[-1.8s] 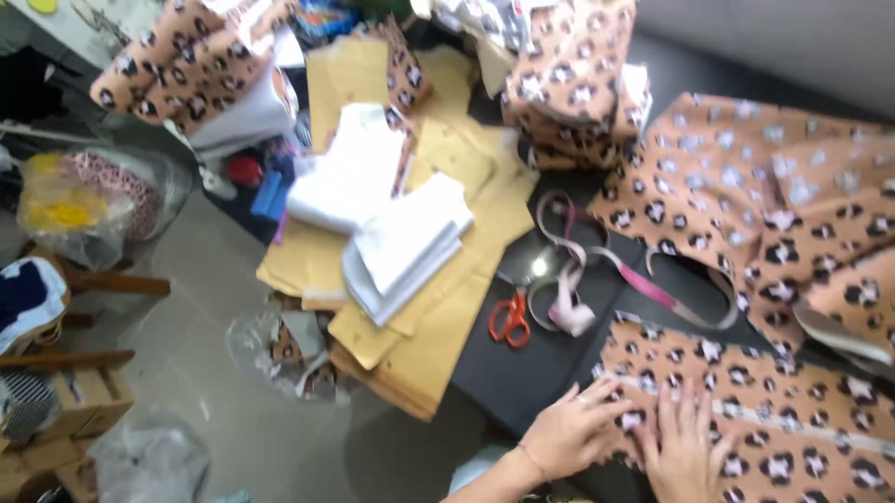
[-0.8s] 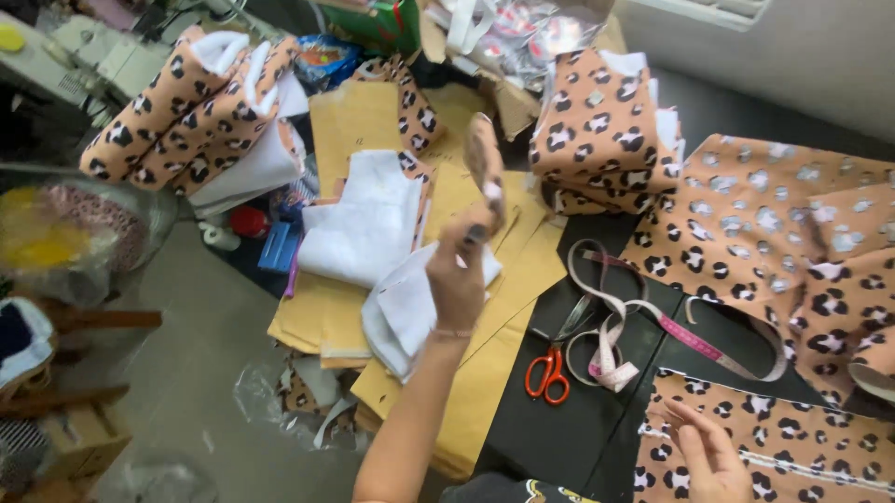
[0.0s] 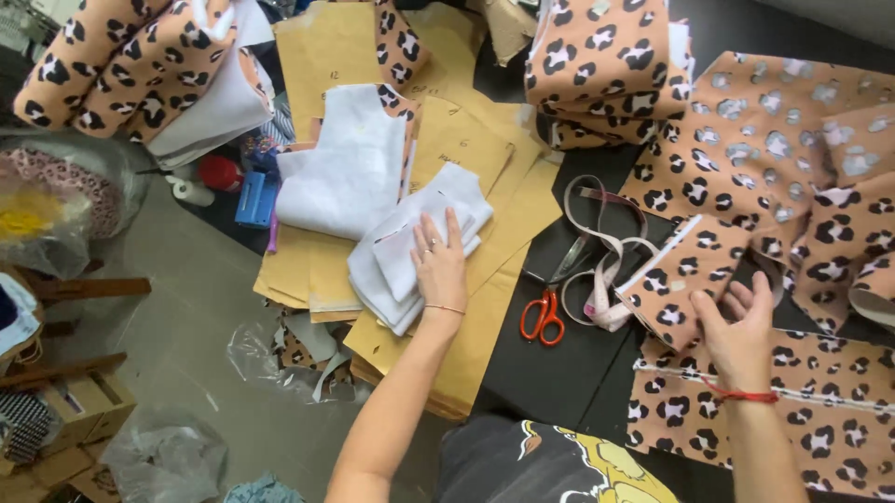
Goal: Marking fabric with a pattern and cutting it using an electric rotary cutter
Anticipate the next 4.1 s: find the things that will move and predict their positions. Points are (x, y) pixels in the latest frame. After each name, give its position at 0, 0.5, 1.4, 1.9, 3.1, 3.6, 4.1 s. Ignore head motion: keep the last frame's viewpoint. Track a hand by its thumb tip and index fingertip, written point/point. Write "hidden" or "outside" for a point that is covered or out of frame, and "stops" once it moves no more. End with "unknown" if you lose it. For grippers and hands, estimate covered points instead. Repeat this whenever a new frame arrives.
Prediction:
white-backed leopard bodice piece: (385, 286) (475, 231) (717, 399) (741, 382) stops
long leopard-print fabric strip: (783, 402) (783, 402) (783, 402) (783, 402) (783, 402) (783, 402) (846, 405)
left hand: (439, 255)/(447, 213) (475, 279)/(477, 266) (717, 435)/(728, 421) (779, 402)/(826, 396) outside outside outside
right hand: (700, 290)/(757, 272) (623, 391)/(653, 324) (786, 480)/(793, 456) (798, 415)/(808, 405) outside outside outside

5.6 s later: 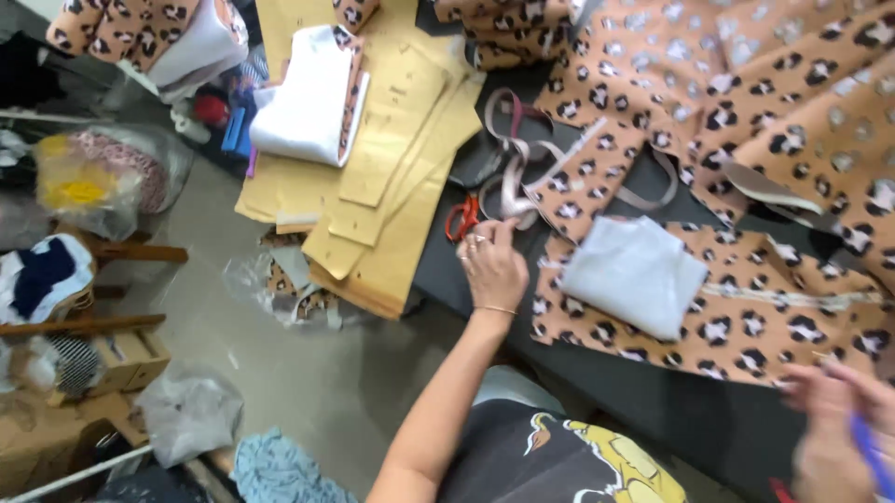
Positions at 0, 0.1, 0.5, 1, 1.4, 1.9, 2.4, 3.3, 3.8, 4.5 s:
blue and white pen: (867, 450) (748, 396) (535, 282) (533, 308) (598, 323) (665, 273) (669, 278) (582, 328) (676, 294) (646, 271)
roll of masking tape: (503, 201) (503, 201) (464, 248) (500, 278) (536, 291) (560, 299) (567, 303) (460, 232) (422, 207) (433, 187)
left hand: (533, 252)/(526, 228) (493, 224)/(493, 208) (427, 210)/(431, 192) (433, 234)/(462, 262) (474, 262)/(493, 288) (532, 286)/(513, 306) (541, 292)/(523, 312) (536, 263)/(539, 257) (444, 213)/(447, 186) (510, 222)/(508, 214)
right hand: (828, 368)/(805, 368) (707, 318)/(712, 305) (509, 231)/(513, 212) (487, 288)/(490, 242) (560, 297)/(578, 245) (573, 248)/(572, 280) (575, 249)/(576, 286) (556, 267)/(554, 270) (643, 265)/(660, 266) (637, 282)/(666, 267)

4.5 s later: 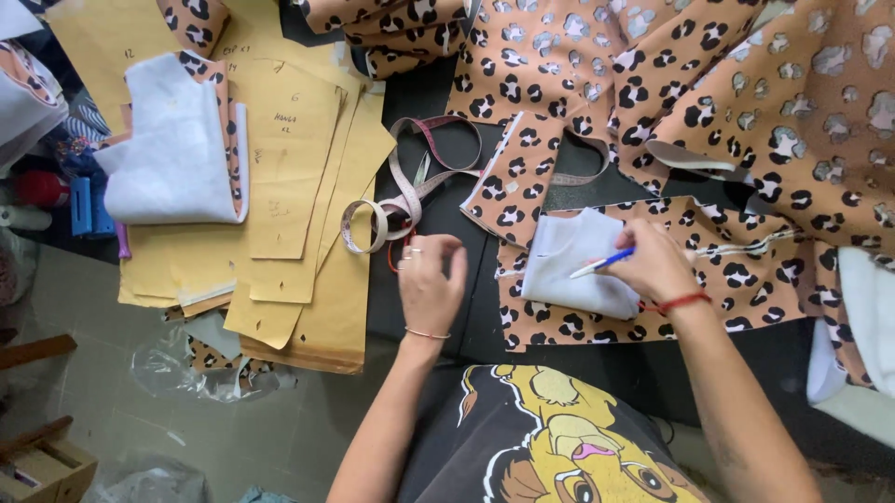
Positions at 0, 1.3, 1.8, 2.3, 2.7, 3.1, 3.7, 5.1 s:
white-backed leopard bodice piece: (578, 263) (583, 273) (586, 265) (586, 265) (572, 308) (566, 302) (494, 282) (570, 278)
white-backed leopard bodice piece: hidden hidden hidden (574, 344) (444, 211) (409, 237) (316, 293) (500, 271)
white-backed leopard sleeve piece: hidden (571, 310) (574, 316) (804, 270) (756, 275) stops
blue and white pen: (604, 263) (736, 374) stops
left hand: (464, 252)/(460, 246) (527, 336)/(542, 343) (531, 347)/(545, 346) (534, 313)/(531, 306) (385, 279)/(389, 270) (366, 260)/(362, 242) (297, 311)/(281, 274) (521, 316)/(513, 304)
right hand: (599, 276)/(621, 255) (599, 318)/(626, 262) (587, 326)/(573, 307) (802, 336)/(784, 301) (613, 315)/(622, 301) (601, 316)/(615, 312) (473, 290)/(478, 276) (523, 294)/(518, 309)

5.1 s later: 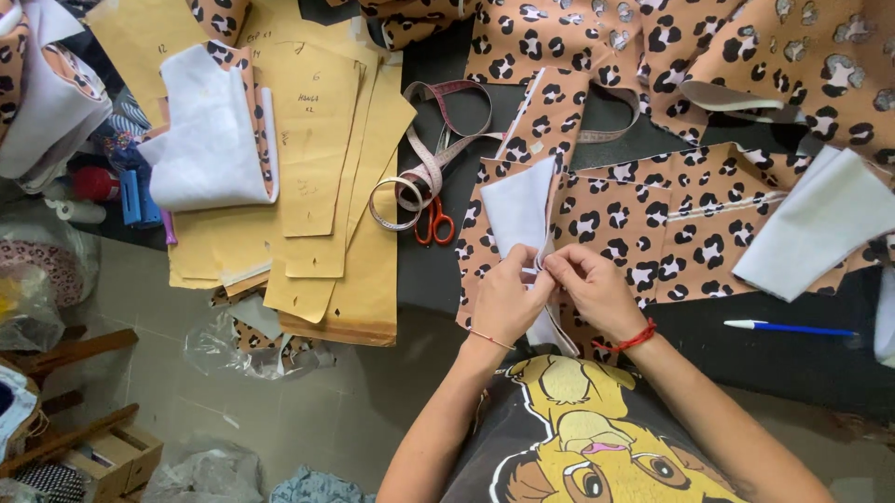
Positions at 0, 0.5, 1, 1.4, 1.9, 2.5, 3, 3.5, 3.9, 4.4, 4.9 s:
white-backed leopard bodice piece: (524, 224) (524, 222) (546, 247) (558, 250) (549, 187) stops
white-backed leopard sleeve piece: (814, 224) (814, 224) (814, 224) (814, 224) (815, 231) (558, 249) (560, 262) (556, 256) (498, 258) (510, 269) (533, 278)
white-backed leopard sleeve piece: hidden hidden hidden hidden hidden hidden (574, 243) (611, 265) (596, 267) (586, 241) (586, 241)
left hand: (550, 276)/(541, 265) (537, 267)/(544, 258) (465, 254)/(455, 240) (479, 264)/(459, 238) (489, 290)/(461, 271) (577, 260)/(568, 234) (559, 263)/(558, 251) (540, 255)/(549, 245) (482, 243)/(485, 239) (527, 279)/(518, 271) (538, 275)/(537, 274)
right hand: (551, 254)/(547, 269) (552, 258)/(558, 263) (635, 272)/(644, 273) (643, 289)/(657, 276) (819, 240)/(884, 239) (573, 273)/(572, 253) (563, 274)/(587, 255) (620, 269)/(651, 238) (602, 266)/(623, 236) (523, 296)/(527, 262) (559, 295)/(568, 271)

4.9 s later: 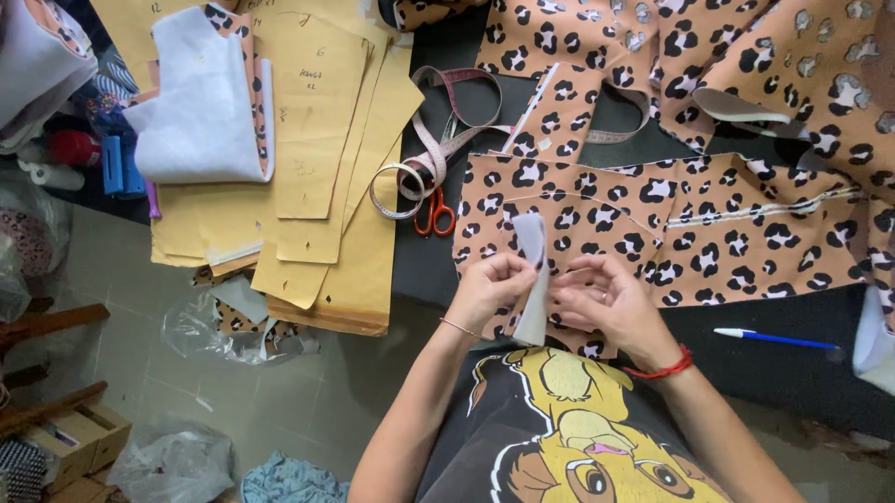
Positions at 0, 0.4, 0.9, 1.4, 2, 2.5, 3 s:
white-backed leopard bodice piece: hidden hidden hidden hidden hidden (588, 214) (556, 202)
white-backed leopard bodice piece: (559, 182) (559, 182) (559, 182) (559, 182) (495, 234) hidden hidden
white-backed leopard sleeve piece: (531, 277) (542, 270) (577, 254) (582, 263) (585, 244) hidden hidden
left hand: (538, 274)/(537, 272) (472, 252)/(479, 247) (595, 285)/(599, 267) (486, 291)/(460, 261) (512, 268)/(519, 279) (490, 188)/(508, 186) (553, 259)/(571, 208)
right hand: (559, 295)/(568, 271) (596, 281)/(626, 242) (608, 258)/(616, 252) (633, 291)/(666, 255) (628, 319)/(623, 289) (666, 251)/(667, 219) (557, 239)/(576, 191)

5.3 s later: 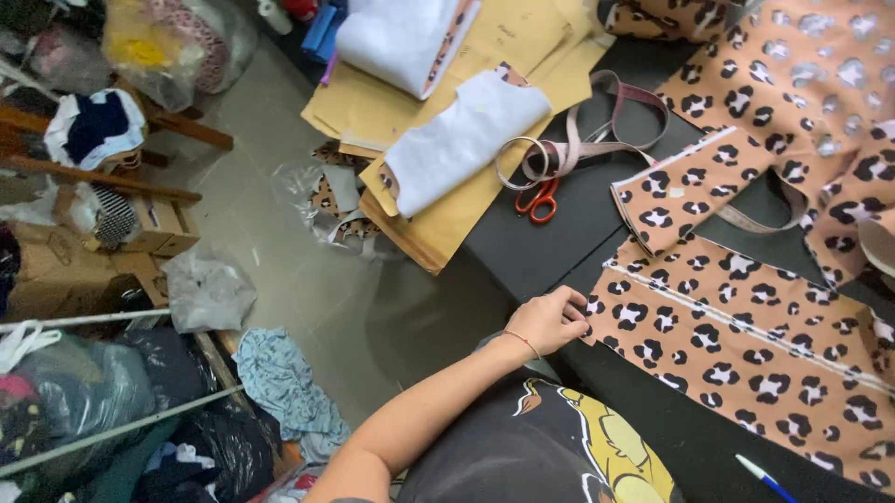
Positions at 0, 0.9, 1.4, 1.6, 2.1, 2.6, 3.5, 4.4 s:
long leopard-print fabric strip: (748, 342) (767, 335) (722, 314) (709, 307) (695, 302) (696, 303) (703, 303) (703, 303)
green electric rotary cutter: hidden hidden (599, 452) (585, 424) (572, 407) (582, 381) (580, 441) (641, 436)
left hand: (585, 327)/(584, 304) (593, 310)/(588, 308) (572, 320)/(565, 310) (566, 320)/(563, 310) (568, 326)/(561, 310) (564, 326)/(561, 311) (546, 288)/(545, 282) (578, 357)/(594, 330)

